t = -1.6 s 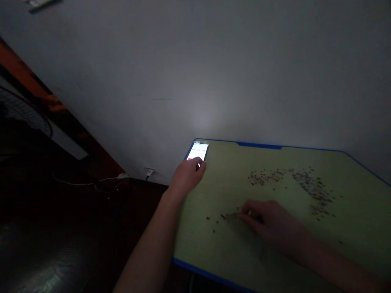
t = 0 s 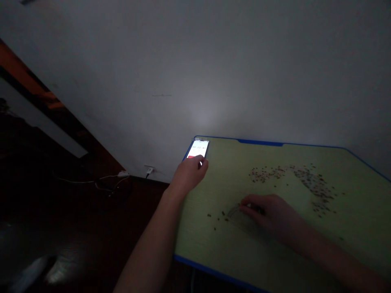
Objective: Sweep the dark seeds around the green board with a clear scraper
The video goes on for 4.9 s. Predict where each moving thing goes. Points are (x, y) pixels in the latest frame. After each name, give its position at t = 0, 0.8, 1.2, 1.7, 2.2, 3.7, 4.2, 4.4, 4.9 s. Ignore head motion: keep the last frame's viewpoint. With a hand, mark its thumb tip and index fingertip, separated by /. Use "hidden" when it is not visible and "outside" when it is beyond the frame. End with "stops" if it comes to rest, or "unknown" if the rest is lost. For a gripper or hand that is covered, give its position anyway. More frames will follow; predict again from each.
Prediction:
clear semicircular plastic scraper: (246, 220) (250, 214) (226, 208) (217, 249) (229, 253) (277, 214) (247, 199) (267, 192) (302, 186)
pile of dark seeds: (299, 181) (299, 181) (299, 181) (299, 184) (298, 179) (298, 179) (298, 179) (298, 179) (288, 177)
right hand: (244, 205)/(241, 209) (245, 199)/(244, 203) (219, 196)/(221, 198) (209, 236)/(211, 236) (220, 239)/(223, 242) (269, 198)/(271, 206) (245, 187)/(247, 191) (266, 179)/(269, 186) (297, 172)/(300, 180)

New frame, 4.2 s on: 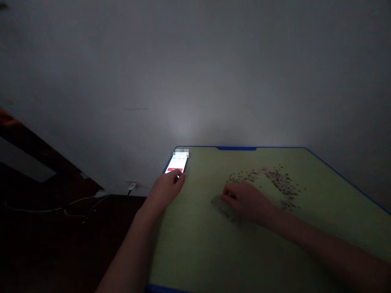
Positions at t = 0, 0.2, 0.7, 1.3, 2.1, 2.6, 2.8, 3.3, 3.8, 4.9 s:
clear semicircular plastic scraper: (227, 208) (244, 198) (273, 188) (272, 194) (273, 213) (277, 243) (266, 245) (271, 224) (279, 255) (262, 238)
pile of dark seeds: (271, 181) (271, 181) (261, 181) (261, 182) (268, 182) stops
right hand: (224, 196)/(227, 200) (242, 186)/(246, 192) (267, 176)/(271, 183) (265, 181)/(266, 187) (266, 199)/(269, 208) (275, 231)/(275, 241) (267, 227)/(265, 235) (269, 211)/(268, 218) (279, 237)/(276, 245) (260, 221)/(258, 227)

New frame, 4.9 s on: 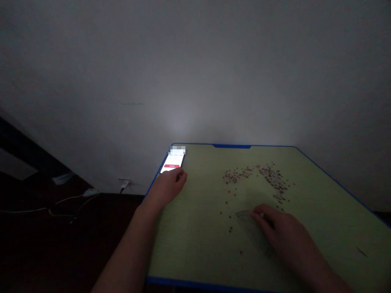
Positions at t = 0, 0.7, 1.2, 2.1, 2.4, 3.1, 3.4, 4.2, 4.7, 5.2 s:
clear semicircular plastic scraper: (255, 230) (241, 221) (235, 222) (233, 228) (226, 220) (224, 238) (246, 254) (206, 253) (206, 272) (223, 267)
right hand: (253, 214)/(251, 219) (241, 206)/(243, 211) (235, 209)/(238, 213) (231, 213)/(235, 218) (226, 205)/(230, 209) (224, 223)/(227, 227) (247, 239)/(243, 239) (199, 238)/(205, 235) (198, 258)/(204, 256) (220, 250)/(222, 257)

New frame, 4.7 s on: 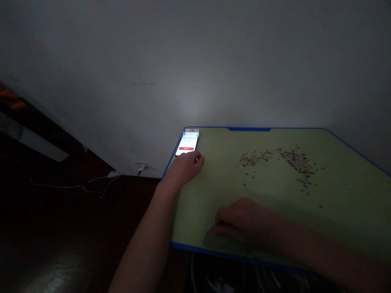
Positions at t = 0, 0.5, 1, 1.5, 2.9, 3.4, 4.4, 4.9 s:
clear semicircular plastic scraper: (225, 242) (241, 239) (235, 197) (297, 165) (305, 147) (311, 153) (251, 153) (274, 155)
pile of dark seeds: (285, 162) (285, 160) (285, 160) (279, 156) (263, 165) (263, 165) (254, 165) (262, 170)
right hand: (217, 230)/(222, 229) (238, 225)/(239, 231) (234, 185)/(238, 189) (300, 151)/(302, 158) (307, 138)/(306, 144) (316, 144)/(316, 150) (252, 141)/(254, 146) (277, 144)/(277, 149)

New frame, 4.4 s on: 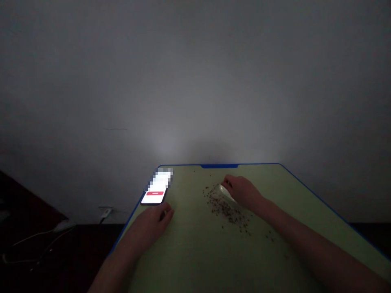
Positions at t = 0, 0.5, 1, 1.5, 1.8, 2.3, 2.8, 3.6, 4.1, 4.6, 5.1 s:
clear semicircular plastic scraper: (224, 195) (245, 196) (285, 188) (278, 190) (257, 180) (231, 175) (209, 173) (198, 176) (195, 174) (188, 209) (179, 219)
pile of dark seeds: (229, 208) (239, 211) (240, 206) (240, 206) (240, 206) (241, 209) (225, 208) (216, 206) (216, 206) (222, 211) (228, 211)
left hand: (173, 210)/(170, 219) (174, 210)/(170, 220) (174, 209)/(170, 219) (175, 210)/(171, 220) (174, 211)/(170, 221) (173, 212)/(169, 224) (173, 214)/(169, 225) (173, 214)/(171, 224) (171, 212)/(170, 222) (168, 205)/(167, 213) (164, 201)/(164, 206)
right hand: (223, 184)/(226, 187) (245, 185)/(247, 189) (286, 180)/(285, 185) (279, 184)/(282, 190) (258, 177)/(258, 175) (231, 170)/(233, 169) (208, 168)/(209, 166) (196, 170)/(198, 173) (191, 169)/(192, 168) (183, 202)/(186, 202) (176, 209)/(176, 209)

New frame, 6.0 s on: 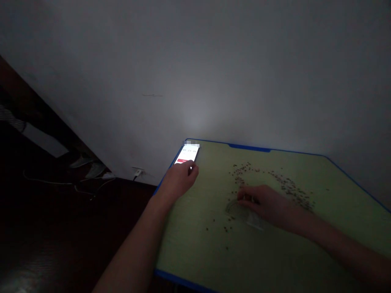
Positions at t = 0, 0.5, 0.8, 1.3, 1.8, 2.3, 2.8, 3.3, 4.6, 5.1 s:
clear semicircular plastic scraper: (244, 214) (250, 230) (244, 225) (229, 227) (258, 245) (226, 237) (222, 276) (210, 251) (318, 181) (323, 193)
left hand: (197, 168)/(196, 172) (198, 169)/(196, 173) (199, 170)/(197, 174) (199, 170)/(197, 175) (200, 171)/(198, 175) (200, 173)/(199, 177) (201, 173)/(199, 177) (201, 173)/(199, 178) (201, 173)/(198, 179) (203, 173)/(196, 182)
right hand: (242, 202)/(241, 206) (248, 214)/(246, 218) (242, 211)/(241, 215) (228, 213)/(227, 217) (258, 228)/(249, 226) (226, 223)/(220, 220) (219, 256)/(210, 259) (209, 240)/(204, 241) (322, 175)/(318, 175) (324, 189)/(320, 187)

